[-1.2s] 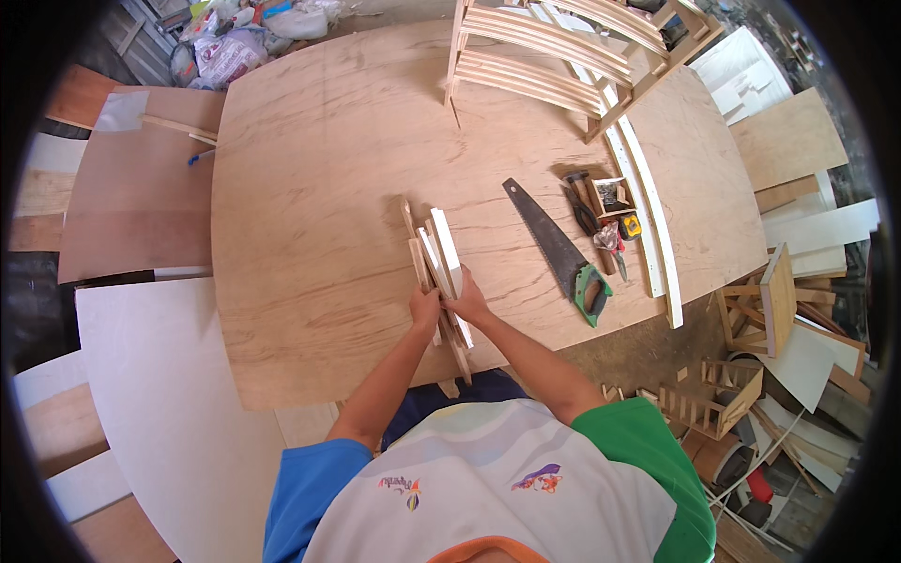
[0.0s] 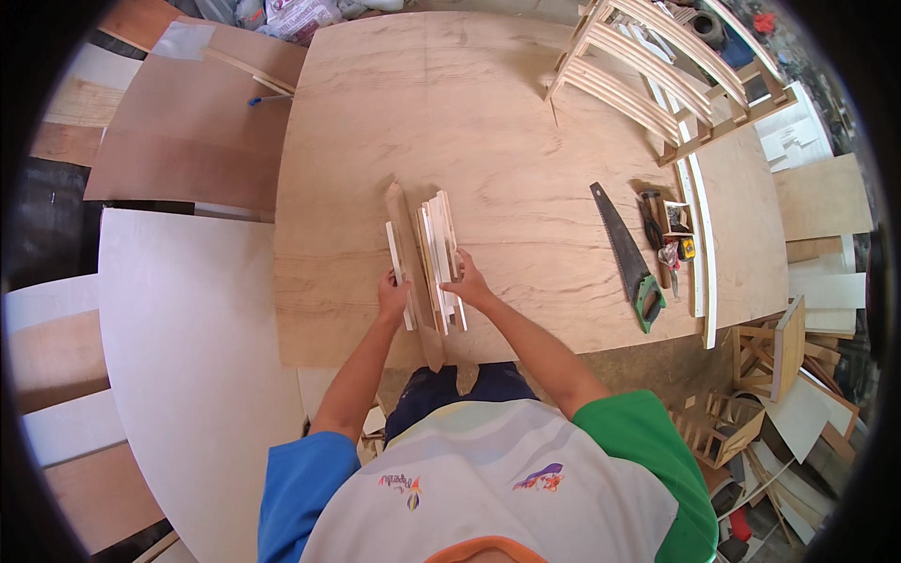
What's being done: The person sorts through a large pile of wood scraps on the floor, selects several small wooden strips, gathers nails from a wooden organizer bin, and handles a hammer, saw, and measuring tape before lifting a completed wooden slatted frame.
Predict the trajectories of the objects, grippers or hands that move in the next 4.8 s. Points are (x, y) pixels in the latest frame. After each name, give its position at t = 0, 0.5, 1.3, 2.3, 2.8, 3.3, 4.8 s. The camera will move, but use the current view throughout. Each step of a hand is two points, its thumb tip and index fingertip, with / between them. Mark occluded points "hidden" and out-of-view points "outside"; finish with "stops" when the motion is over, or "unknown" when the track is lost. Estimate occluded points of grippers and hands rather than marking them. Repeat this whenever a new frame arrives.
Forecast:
bundle of wooden strips: (425, 267) (416, 270) (501, 320) hidden hidden hidden hidden
left hand: (409, 282)/(398, 267) (406, 290)/(396, 272) (608, 396)/(609, 396) (650, 486)/(647, 487) (684, 473)/(681, 473) (662, 495)/(658, 494) (635, 503)/(631, 503)
right hand: (444, 285)/(459, 247) (440, 291)/(449, 261) (602, 418)/(605, 412) (617, 502)/(617, 499) (674, 474)/(672, 473) (644, 491)/(643, 490) (620, 487)/(619, 487)

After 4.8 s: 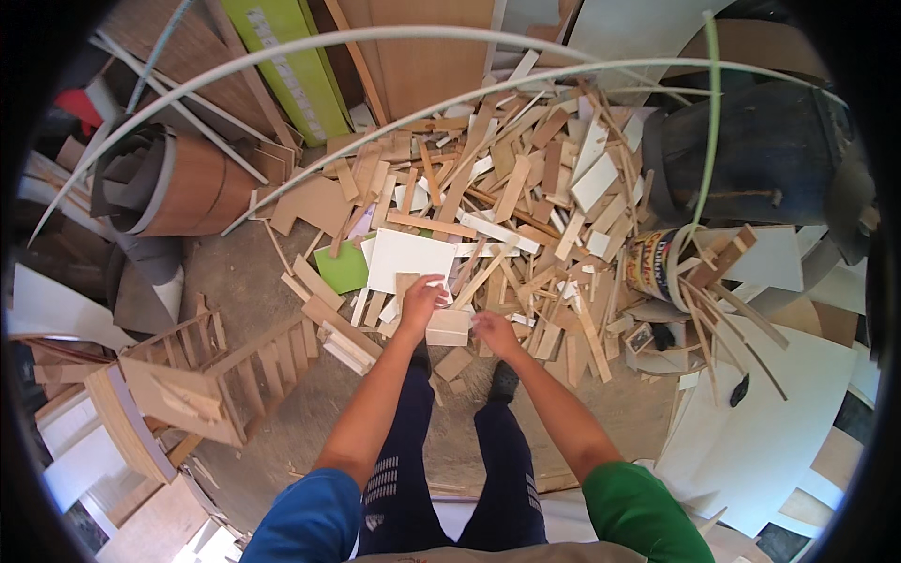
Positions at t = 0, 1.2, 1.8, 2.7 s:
long brown wooden slat: (462, 175) (458, 186) (490, 243) (537, 320)
left hand: (441, 287)/(445, 279) (439, 268)/(443, 262) (455, 276)/(461, 281) (499, 309)/(513, 336)
right hand: (478, 326)/(476, 321) (438, 239)/(443, 242) (478, 352)/(486, 344) (490, 417)/(495, 392)

